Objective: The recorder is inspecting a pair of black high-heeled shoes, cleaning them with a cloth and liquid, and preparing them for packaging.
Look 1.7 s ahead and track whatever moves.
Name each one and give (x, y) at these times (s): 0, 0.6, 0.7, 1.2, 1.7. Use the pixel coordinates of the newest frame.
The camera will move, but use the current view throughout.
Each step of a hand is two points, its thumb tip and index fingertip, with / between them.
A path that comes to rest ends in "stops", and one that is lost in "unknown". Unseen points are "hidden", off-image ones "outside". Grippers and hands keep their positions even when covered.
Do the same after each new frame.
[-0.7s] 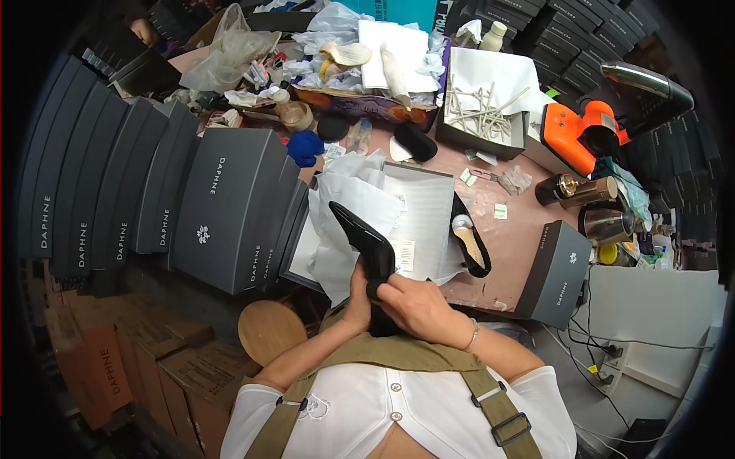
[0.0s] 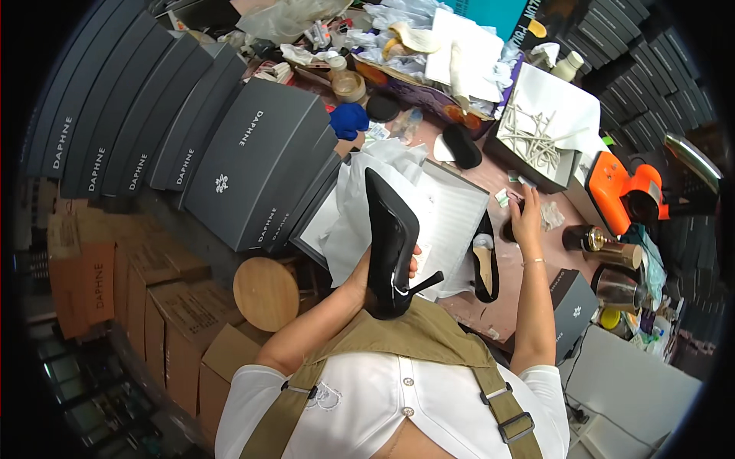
glossy black high-heeled shoe: (390, 247) (464, 257) (479, 278) (436, 287) (401, 328)
white wrapping tissue sheet: (358, 212) (358, 212) (366, 215) (378, 222) (403, 226)
left hand: (396, 239)/(411, 243) (384, 281)/(391, 251) (324, 265)/(332, 241) (348, 223)/(347, 213) (387, 239)/(395, 231)
right hand: (513, 200)/(527, 185) (446, 322)/(466, 285) (469, 338)/(474, 308) (470, 342)/(457, 324) (434, 378)/(417, 347)

